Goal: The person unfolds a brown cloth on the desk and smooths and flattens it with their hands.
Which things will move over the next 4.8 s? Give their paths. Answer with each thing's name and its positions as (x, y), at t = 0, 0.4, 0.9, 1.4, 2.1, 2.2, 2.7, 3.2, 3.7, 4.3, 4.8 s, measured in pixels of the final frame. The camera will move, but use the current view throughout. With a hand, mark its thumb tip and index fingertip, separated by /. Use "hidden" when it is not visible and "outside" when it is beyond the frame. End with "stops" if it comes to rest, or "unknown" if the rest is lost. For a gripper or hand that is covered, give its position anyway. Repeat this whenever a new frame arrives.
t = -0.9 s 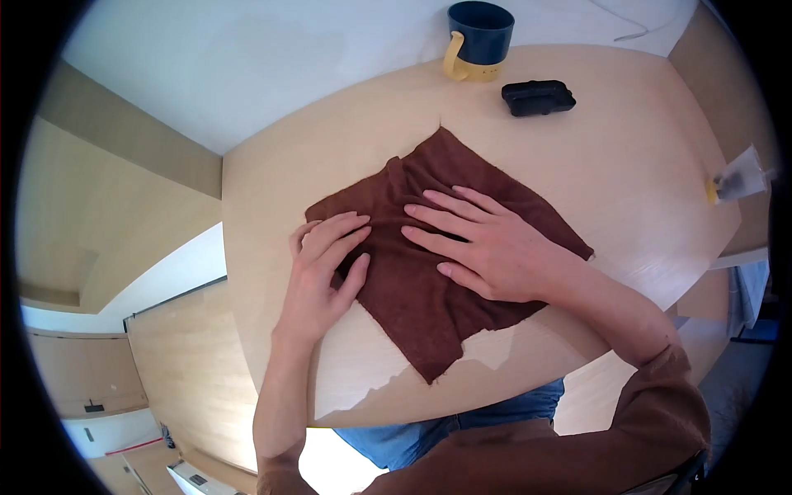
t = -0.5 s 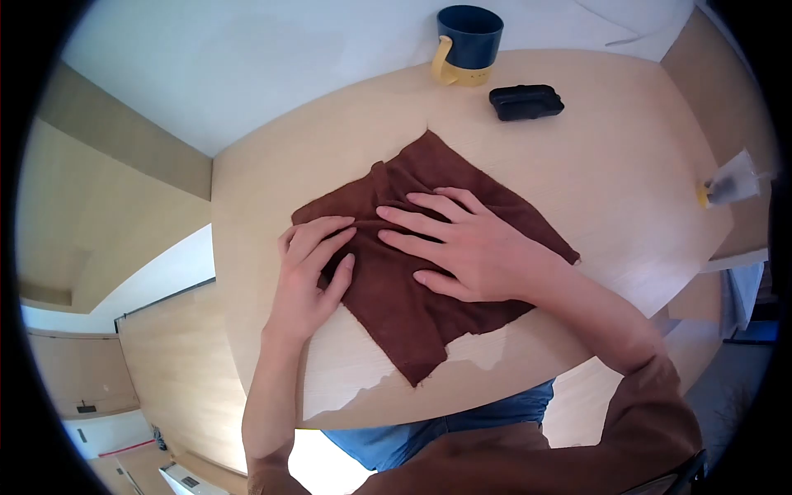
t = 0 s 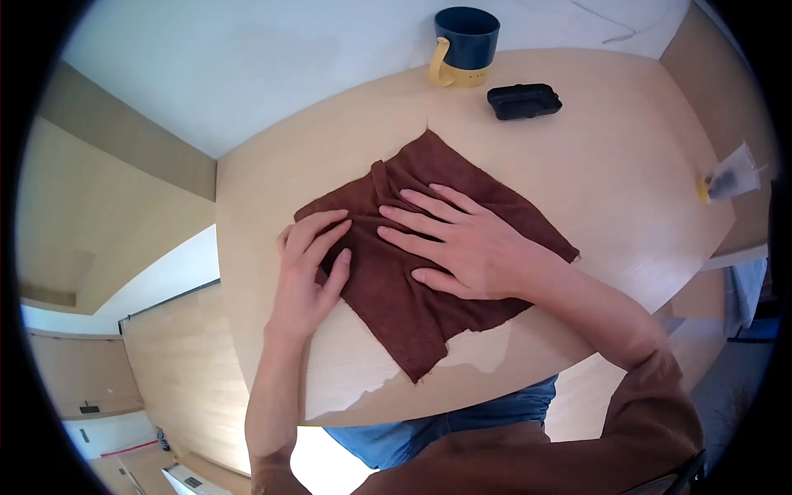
left hand: (342, 255)/(348, 226) (341, 256)/(346, 228) (346, 259)/(354, 231) (358, 250)/(366, 219) (376, 244)/(384, 215) (378, 242)/(384, 221) (371, 238)/(385, 222) (365, 247)/(383, 223) (360, 238)/(375, 219) (390, 224)/(394, 209) (397, 223)/(389, 220)
right hand: (415, 272)/(387, 229) (416, 270)/(391, 226) (417, 277)/(394, 232) (415, 280)/(388, 246) (413, 287)/(388, 255) stops

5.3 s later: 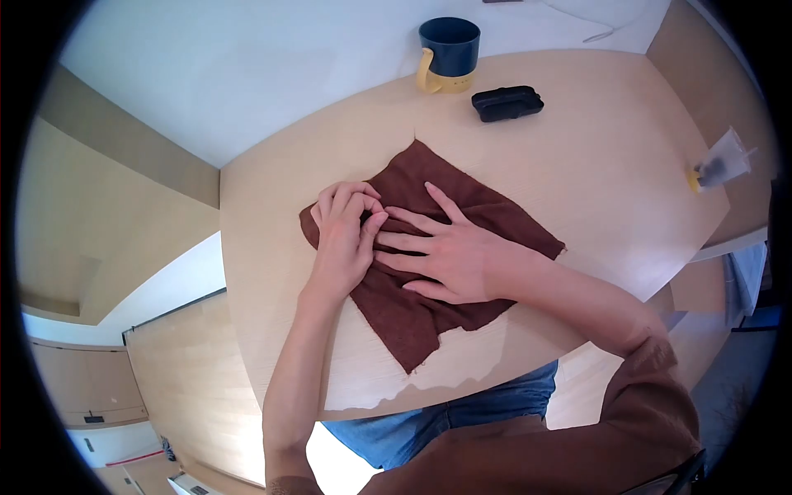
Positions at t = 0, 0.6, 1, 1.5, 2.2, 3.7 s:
left hand: (379, 215)/(373, 213) (400, 234)/(401, 227) (406, 234)/(407, 227) (421, 206)/(421, 195) (409, 215)/(423, 202) (361, 243)/(355, 237)
right hand: (406, 286)/(383, 257) (405, 288)/(381, 264) (404, 292)/(377, 269) (408, 293)/(379, 267) (411, 298)/(374, 253) (410, 299)/(370, 269)

